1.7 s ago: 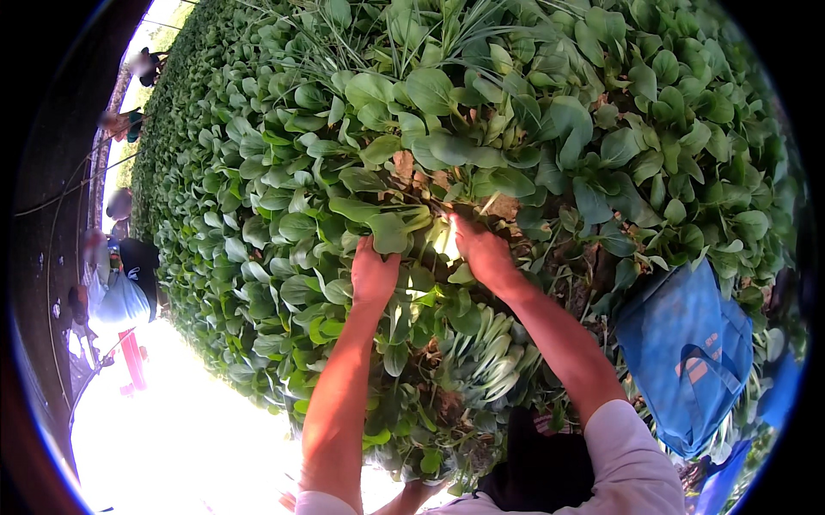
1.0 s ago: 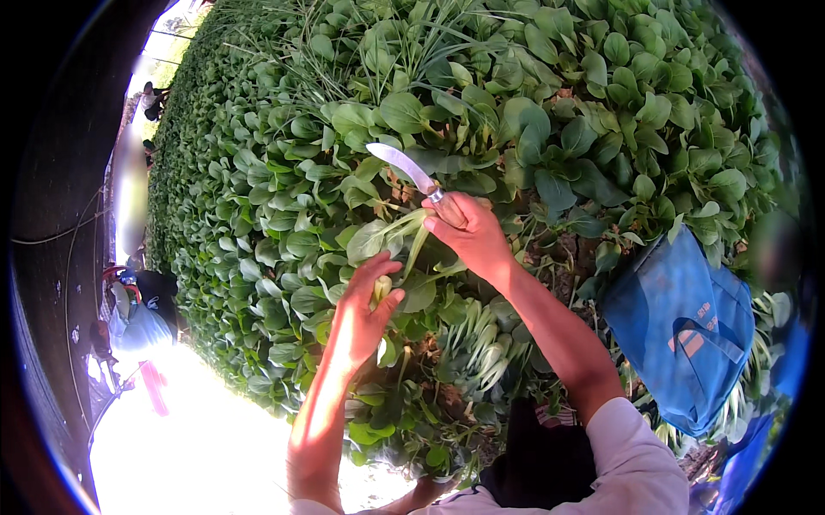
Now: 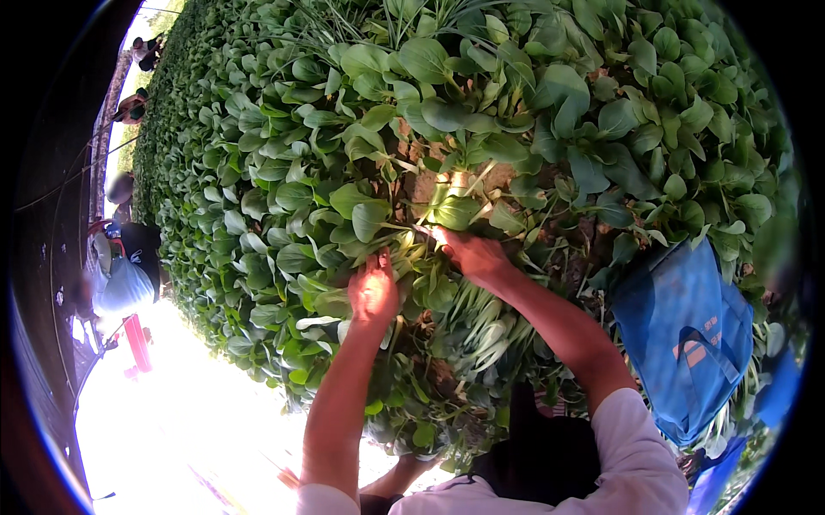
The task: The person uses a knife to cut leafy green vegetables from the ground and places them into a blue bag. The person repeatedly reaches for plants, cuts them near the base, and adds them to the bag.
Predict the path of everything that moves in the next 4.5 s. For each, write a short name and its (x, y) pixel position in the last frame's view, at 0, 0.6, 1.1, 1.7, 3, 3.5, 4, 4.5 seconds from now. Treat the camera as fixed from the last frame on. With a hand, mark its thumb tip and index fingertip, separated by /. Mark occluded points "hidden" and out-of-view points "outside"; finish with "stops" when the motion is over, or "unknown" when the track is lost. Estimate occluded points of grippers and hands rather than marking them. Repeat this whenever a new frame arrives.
curved harvesting knife: (434, 233) (436, 236) (435, 241) (438, 246) (447, 153) (416, 230) (417, 219) (390, 173)
bunch of bok choy: (378, 277) (374, 283) (379, 289) (383, 292) (381, 227) (352, 266) (353, 262) (341, 287)
left hand: (392, 280)/(385, 252) (394, 287)/(389, 268) (404, 300)/(391, 271) (401, 298)/(387, 278) (393, 240)/(396, 189) (361, 272)/(356, 233) (356, 277)/(356, 241) (344, 296)/(333, 256)
right hand: (450, 250)/(445, 231) (458, 249)/(451, 236) (450, 244)/(459, 255) (464, 263)/(449, 243) (446, 196)/(455, 183) (423, 222)/(425, 227) (420, 228)/(421, 220) (390, 215)/(390, 203)

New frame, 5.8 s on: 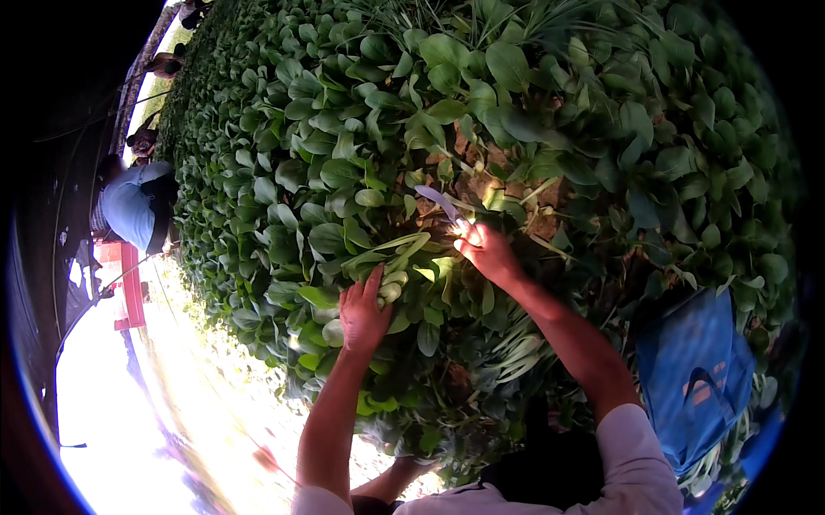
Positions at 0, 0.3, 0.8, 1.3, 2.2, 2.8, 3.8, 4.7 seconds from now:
curved harvesting knife: (449, 211) (439, 193) (452, 204) (443, 196) (427, 180) (421, 194) (398, 119) (516, 242)
bunch of bok choy: (376, 294) (357, 310) (362, 221) (340, 252) (338, 213) (337, 219) (312, 252) (478, 372)
left hand: (388, 303)/(380, 264) (371, 318)/(355, 268) (371, 229)/(383, 188) (370, 245)/(372, 219) (365, 214)/(387, 178) (357, 221)/(359, 197) (331, 260)/(322, 213) (476, 310)/(487, 284)
right hand: (455, 245)/(460, 234) (440, 240)/(442, 231) (455, 224)/(460, 213) (454, 220)/(450, 202) (427, 218)/(443, 210) (418, 206)/(427, 187) (396, 172)/(406, 159) (506, 276)/(511, 270)

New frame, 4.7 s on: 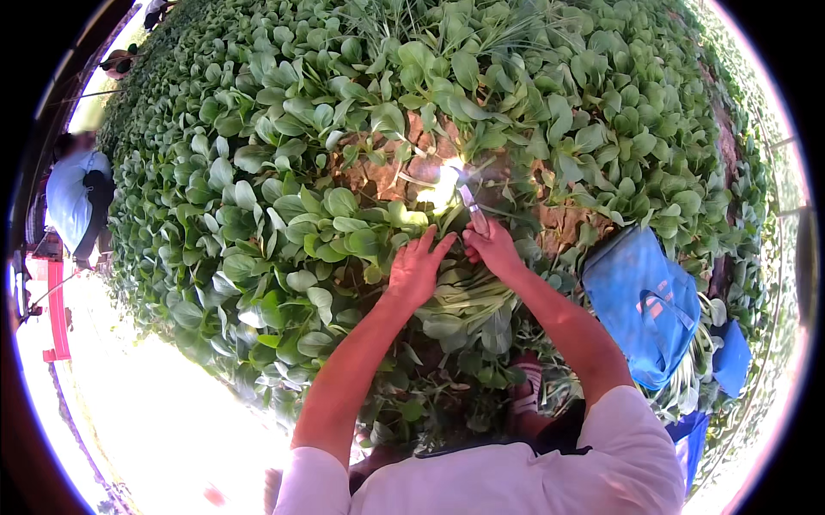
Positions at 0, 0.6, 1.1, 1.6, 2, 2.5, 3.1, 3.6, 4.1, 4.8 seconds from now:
curved harvesting knife: (469, 202) (473, 235) (470, 240) (436, 236) (438, 234) (431, 239) (432, 244) (427, 223) (419, 198) (419, 223)
bunch of bok choy: hidden hidden hidden hidden hidden (384, 262) (386, 261) (384, 268) (379, 265) (340, 255)
left hand: (438, 268)/(445, 243) (447, 286)/(455, 267) (435, 275)/(432, 244) (377, 269)/(382, 251) (384, 280)/(384, 260) (389, 284)/(386, 275) (387, 278)/(384, 273) (381, 281)/(378, 277) (380, 275)/(370, 257) (373, 244)/(372, 218)
right hand: (463, 231)/(465, 229) (476, 247)/(482, 233) (477, 253)/(477, 239) (442, 248)/(443, 237) (445, 244)/(446, 233) (441, 250)/(439, 238) (438, 253)/(439, 248) (440, 254)/(441, 243) (427, 237)/(428, 230) (426, 237)/(433, 232)

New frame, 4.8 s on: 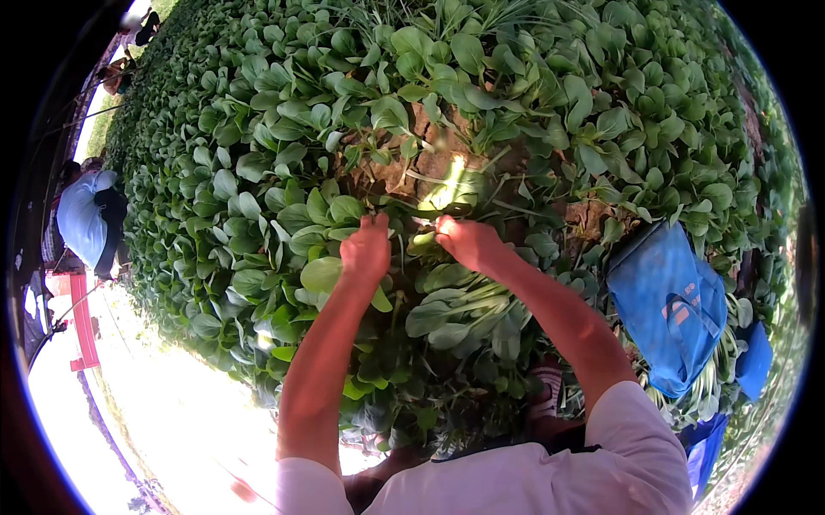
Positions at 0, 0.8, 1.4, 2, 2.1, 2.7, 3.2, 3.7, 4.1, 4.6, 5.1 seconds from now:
curved harvesting knife: (432, 224) (429, 241) (422, 249) (426, 175) (406, 181) (393, 202) (390, 194) (380, 237) (375, 233) (388, 240) (377, 241)
bunch of bok choy: (351, 261) (345, 268) (348, 296) (340, 304) (338, 307) (373, 297) (343, 255) (318, 269) (319, 285) (327, 278) (326, 280)
left hand: (384, 249)/(382, 221) (356, 252)/(346, 247) (361, 287)/(355, 274) (359, 283)/(341, 250) (375, 269)/(362, 222) (371, 267)/(385, 247) (353, 248)/(353, 215) (330, 274)/(314, 247) (333, 285)/(320, 259) (334, 284)/(321, 262) (335, 286)/(320, 268)
right hand: (439, 239)/(448, 232) (431, 252)/(427, 240) (423, 258)/(426, 246) (422, 218)/(424, 212) (407, 231)/(403, 219) (400, 245)/(398, 240) (404, 216)/(413, 207) (386, 250)/(387, 231) (384, 248)/(384, 231) (396, 252)/(394, 235) (385, 253)/(385, 236)

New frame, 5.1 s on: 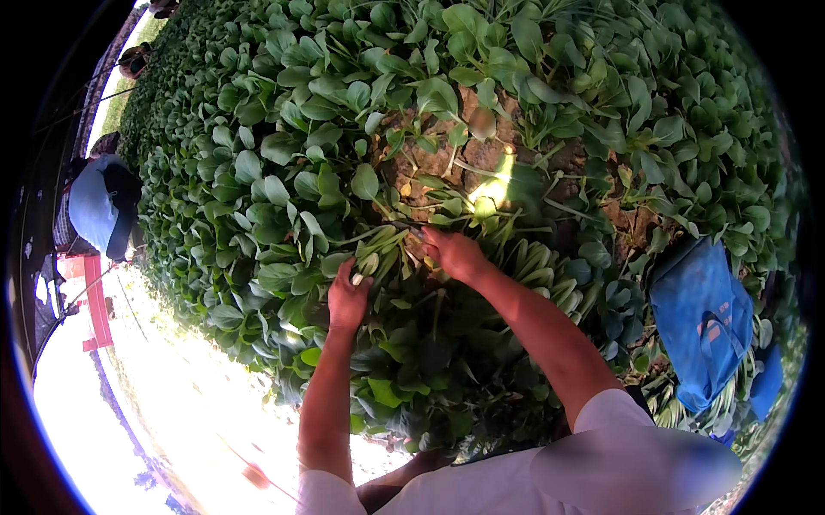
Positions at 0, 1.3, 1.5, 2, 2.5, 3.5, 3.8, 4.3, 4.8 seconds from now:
curved harvesting knife: (416, 233) (415, 248) (421, 250) (429, 213) (414, 188) (399, 167) (462, 173) (446, 212) (399, 272)
bunch of bok choy: (360, 273) (366, 276) (375, 280) (377, 290) (340, 226) (336, 254) (377, 227) (422, 252) (452, 247)
left hand: (369, 280)/(353, 260) (365, 294)/(353, 248) (375, 304)/(364, 261) (374, 316)/(372, 274) (345, 233)/(348, 192) (336, 275)/(338, 228) (399, 238)/(384, 177) (408, 274)/(403, 246) (345, 293)/(341, 269)
right hand: (426, 247)/(425, 227) (435, 263)/(435, 241) (439, 266)/(434, 243) (431, 250)/(433, 244) (412, 227)/(418, 224) (401, 202)/(400, 201) (484, 214)/(488, 203) (459, 244)/(469, 234) (404, 286)/(404, 266)

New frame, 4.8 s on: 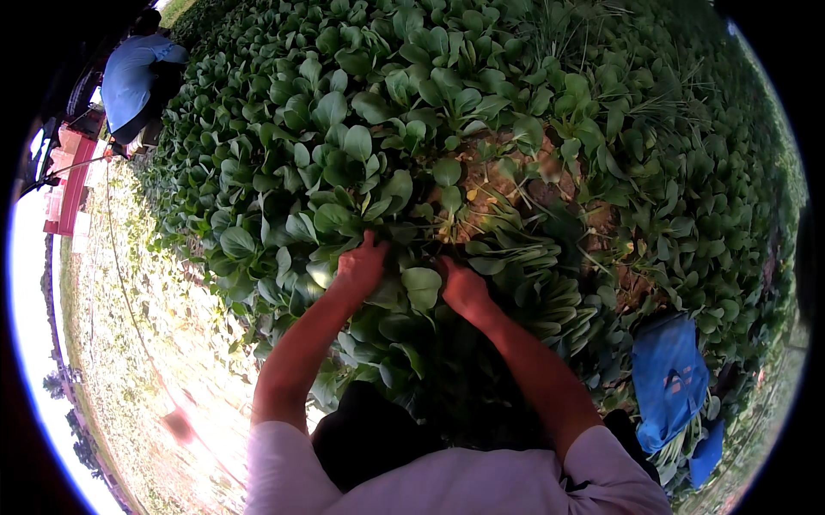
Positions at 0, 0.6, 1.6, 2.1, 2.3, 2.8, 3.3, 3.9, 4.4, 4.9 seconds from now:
curved harvesting knife: (438, 263) hidden (456, 223) (475, 219) (470, 211) (400, 235) (392, 232) (400, 249) (397, 240) (393, 234)
bunch of bok choy: (393, 277) (385, 289) (380, 266) (329, 246) (377, 247) (331, 265) (330, 265) (333, 266) (329, 242) (336, 246)
left hand: (382, 263)/(387, 240) (362, 268)/(372, 244) (409, 265)/(410, 229) (322, 227)/(325, 212) (394, 245)/(410, 213) (343, 270)/(341, 244) (344, 270)/(338, 245) (340, 277)/(334, 253) (328, 246)/(324, 240) (334, 253)/(330, 244)
right hand: (439, 276)/(443, 259) (442, 284)/(437, 265) (441, 256)/(441, 250) (460, 252)/(462, 246) (455, 245)/(464, 239) (409, 253)/(414, 235) (397, 246)/(402, 231) (421, 275)/(415, 255) (415, 242)/(410, 246) (398, 250)/(401, 231)

